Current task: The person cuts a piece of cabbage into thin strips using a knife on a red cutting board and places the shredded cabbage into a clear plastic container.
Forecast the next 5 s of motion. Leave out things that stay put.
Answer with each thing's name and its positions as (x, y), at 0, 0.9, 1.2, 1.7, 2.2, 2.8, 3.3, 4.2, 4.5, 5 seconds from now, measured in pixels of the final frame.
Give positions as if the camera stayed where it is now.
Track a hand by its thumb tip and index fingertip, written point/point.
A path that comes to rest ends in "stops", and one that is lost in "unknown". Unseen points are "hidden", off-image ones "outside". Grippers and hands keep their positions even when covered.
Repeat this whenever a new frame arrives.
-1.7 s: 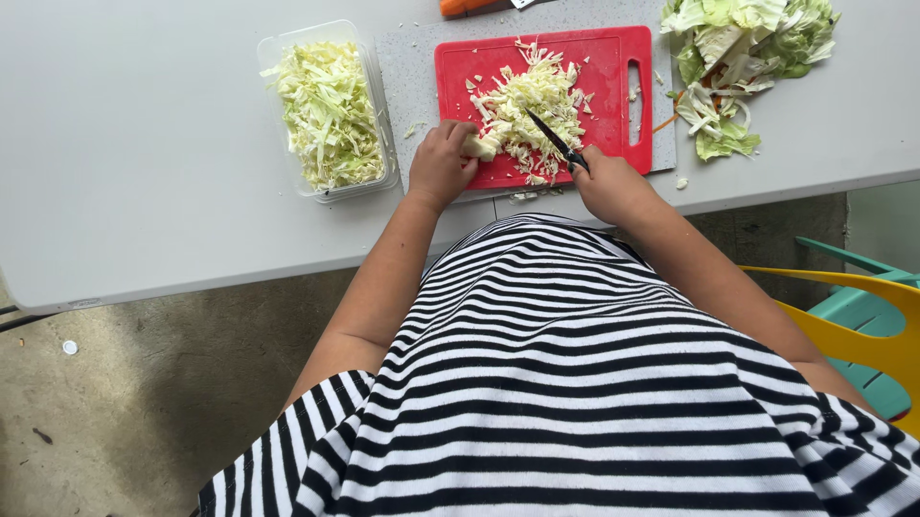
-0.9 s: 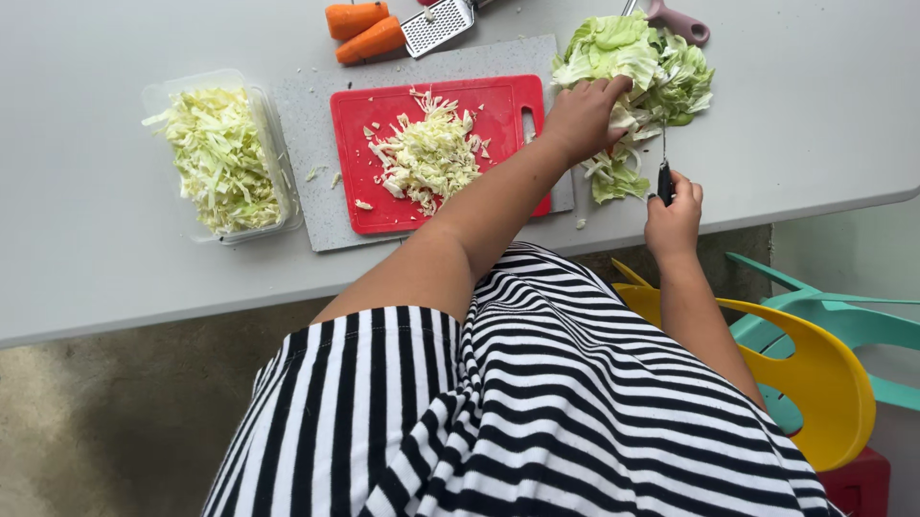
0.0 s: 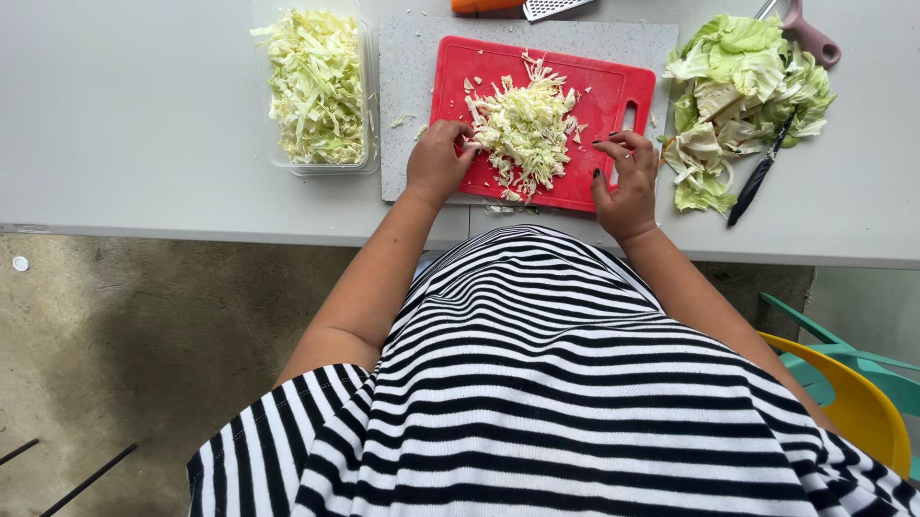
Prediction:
red cutting board: (540, 126) (522, 104) stops
handful of shredded cabbage: (525, 126) (525, 126) (525, 126) (525, 126) (525, 126) (525, 126) (533, 110) (529, 107) stops
left hand: (472, 149)/(466, 137) (547, 86)/(555, 21) (453, 169)/(460, 153) (467, 210)/(471, 208) (416, 171)/(414, 159) (432, 143)/(433, 122) (480, 119)/(487, 99) (511, 89)/(503, 78) (480, 93)/(478, 72) (484, 119)/(487, 83)
right hand: (599, 178)/(598, 149) (603, 75)/(606, 54) (674, 91)/(699, 55) (534, 223)/(533, 214) (499, 230)/(486, 216) (661, 117)/(657, 112) (570, 115)/(566, 98) (521, 91)/(513, 72) (684, 83)/(689, 73) (572, 107)/(580, 77)

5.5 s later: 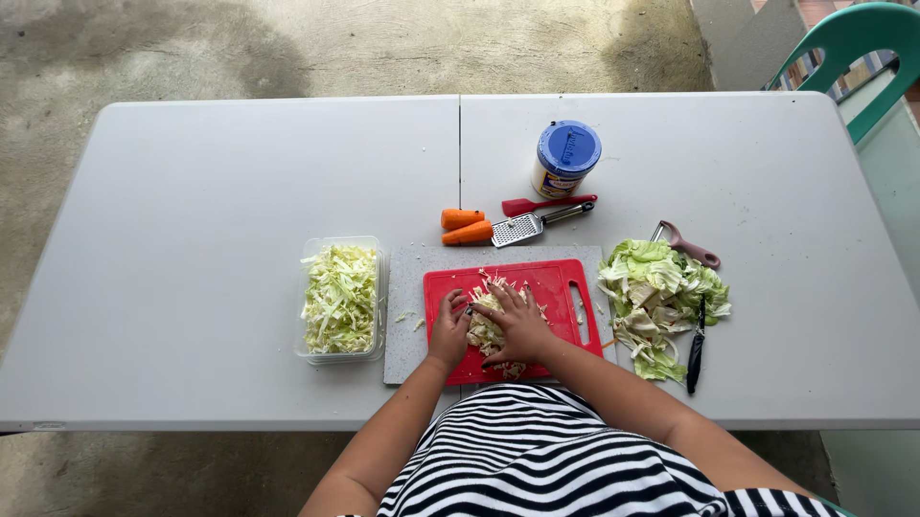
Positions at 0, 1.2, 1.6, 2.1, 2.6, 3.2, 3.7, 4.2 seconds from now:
handful of shredded cabbage: (494, 322) (524, 295) (506, 267) (338, 275) hidden hidden hidden hidden
left hand: (468, 314)/(461, 289) (463, 305)/(464, 285) (354, 306)/(352, 285) (364, 332)/(360, 312) (351, 333)/(347, 305) (337, 312)/(330, 284) (346, 316)/(332, 292) (352, 342)/(353, 330)
right hand: (487, 367)/(473, 306) (530, 305)/(528, 282) (509, 279)/(509, 261) (347, 291)/(338, 271) (350, 283)/(336, 259) (373, 332)/(343, 323) (354, 272)/(344, 268) (364, 280)/(357, 275)

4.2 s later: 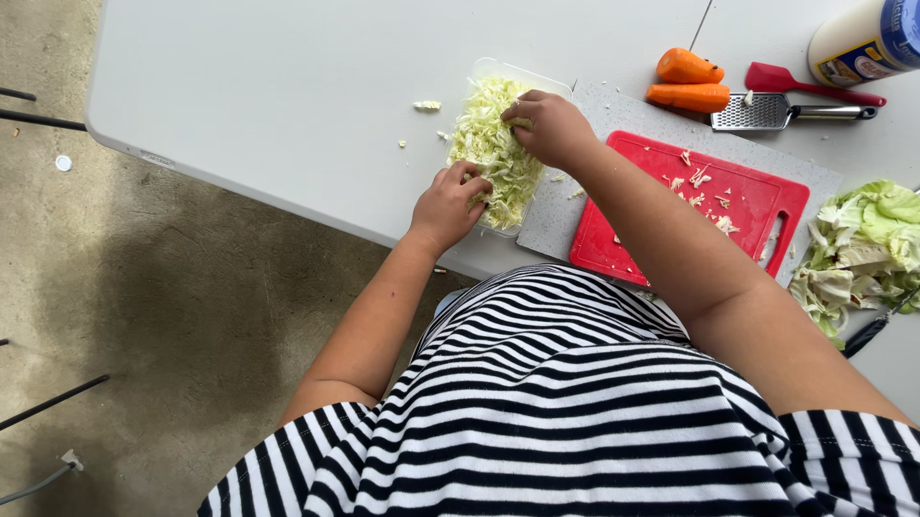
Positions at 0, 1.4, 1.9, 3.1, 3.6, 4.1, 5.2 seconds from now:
left hand: (482, 204)/(488, 189) (487, 148)/(488, 137) (456, 164)/(459, 150) (476, 175)/(480, 154) (467, 165)/(469, 144) (468, 168)/(472, 146) (478, 177)/(483, 150)
right hand: (516, 127)/(508, 115) (583, 212)/(562, 197) (575, 159)/(567, 158) (567, 169)/(565, 169) (538, 177)/(541, 167) (500, 167)/(496, 160) (516, 137)/(510, 92)

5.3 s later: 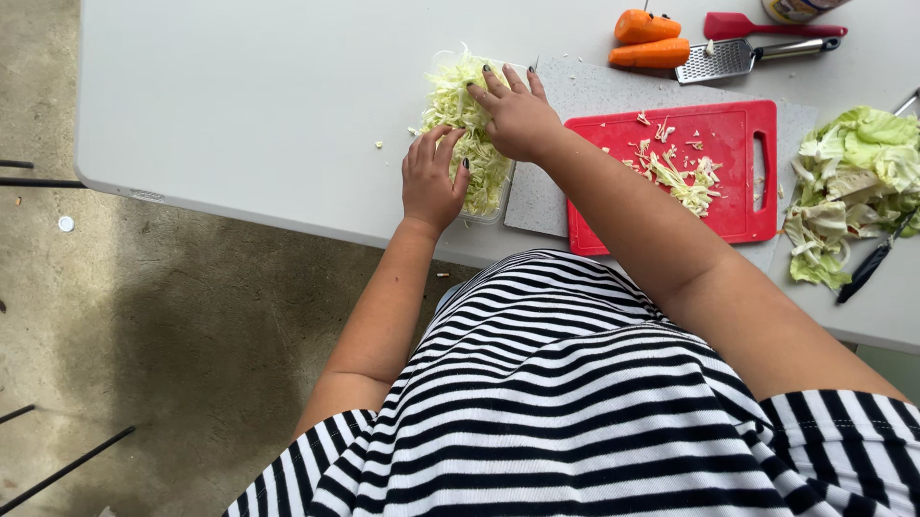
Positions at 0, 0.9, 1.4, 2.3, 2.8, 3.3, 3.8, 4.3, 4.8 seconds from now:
red cutting board: (671, 177) (698, 187) (701, 188) (690, 183) (693, 181) (700, 183) (692, 169) stops
small bunch of cabbage shreds: (680, 177) (680, 177) (722, 221) (685, 197) (709, 185) (681, 197) (711, 177) (517, 124) hidden
left hand: (463, 170)/(459, 133) (648, 180)/(670, 141) (707, 231)/(743, 201) (663, 203)/(668, 158) (704, 176)/(695, 124) (656, 169)/(656, 132) (645, 164)/(657, 137) (458, 177)/(478, 148) (464, 170)/(457, 135)
right hand: (495, 127)/(477, 92) (730, 229)/(761, 196) (731, 229)/(764, 197) (746, 160)/(767, 121) (701, 199)/(722, 144) (649, 221)/(659, 191) (684, 176)/(693, 171) (501, 132)/(507, 119) (506, 143)/(473, 95)

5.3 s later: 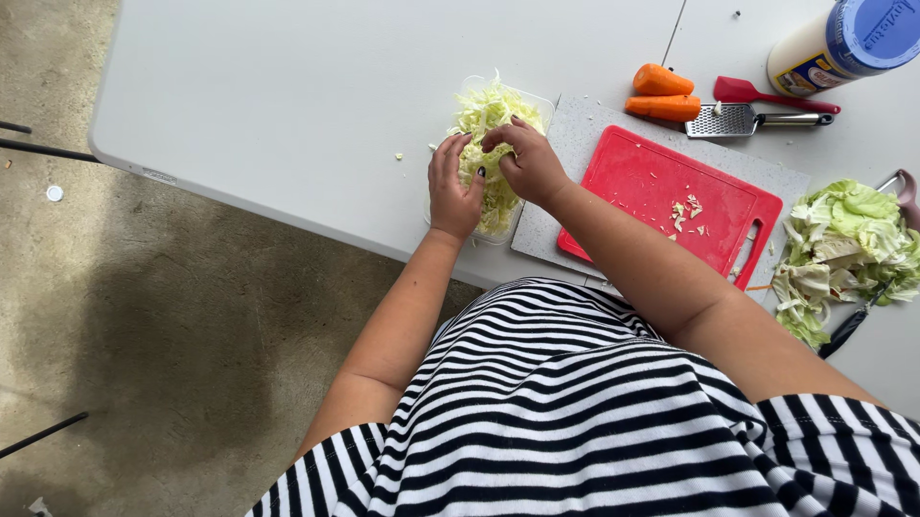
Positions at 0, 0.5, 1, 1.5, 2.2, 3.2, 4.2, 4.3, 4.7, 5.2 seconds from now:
left hand: (478, 176)/(467, 137) (518, 212)/(511, 168) (513, 198)/(489, 155) (481, 139)/(491, 120) (474, 162)/(477, 133) (471, 163)/(472, 131) (559, 235)/(580, 208) (569, 260)/(603, 227) (577, 251)/(609, 215) (579, 247)/(608, 207)
right hand: (503, 156)/(486, 141) (503, 99)/(486, 73) (501, 178)/(485, 137) (512, 116)/(504, 110) (553, 175)/(554, 174) (558, 179)/(552, 175) (658, 220)/(704, 189) (631, 231)/(675, 197) (655, 262)/(705, 219) (625, 240)/(634, 201)

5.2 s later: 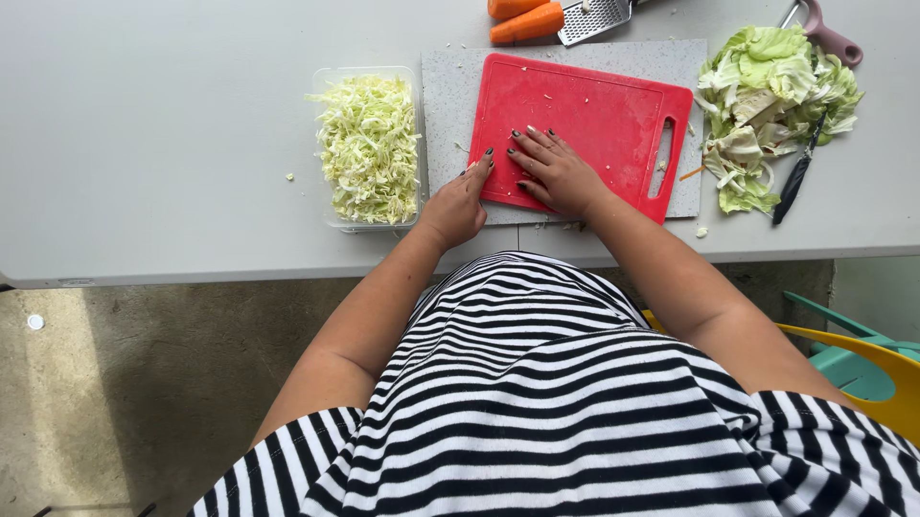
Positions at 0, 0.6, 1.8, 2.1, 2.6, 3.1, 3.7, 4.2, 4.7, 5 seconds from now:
red cutting board: (579, 138) (574, 141) (564, 122) stops
left hand: (477, 206)/(486, 157) (477, 208)/(488, 157) (357, 229)/(363, 209) (386, 211)/(396, 190) (488, 163)/(493, 126) (468, 184)/(474, 150) (480, 192)/(486, 157) (472, 199)/(483, 159) (403, 223)/(414, 205) (401, 221)/(412, 200)
right hand: (521, 182)/(512, 141) (569, 140)/(559, 136) (351, 131)/(329, 121) (413, 129)/(395, 117) (570, 141)/(572, 115) outside (542, 171)/(530, 150) (565, 131)/(557, 124) (354, 102)/(347, 106) (398, 132)/(382, 120)

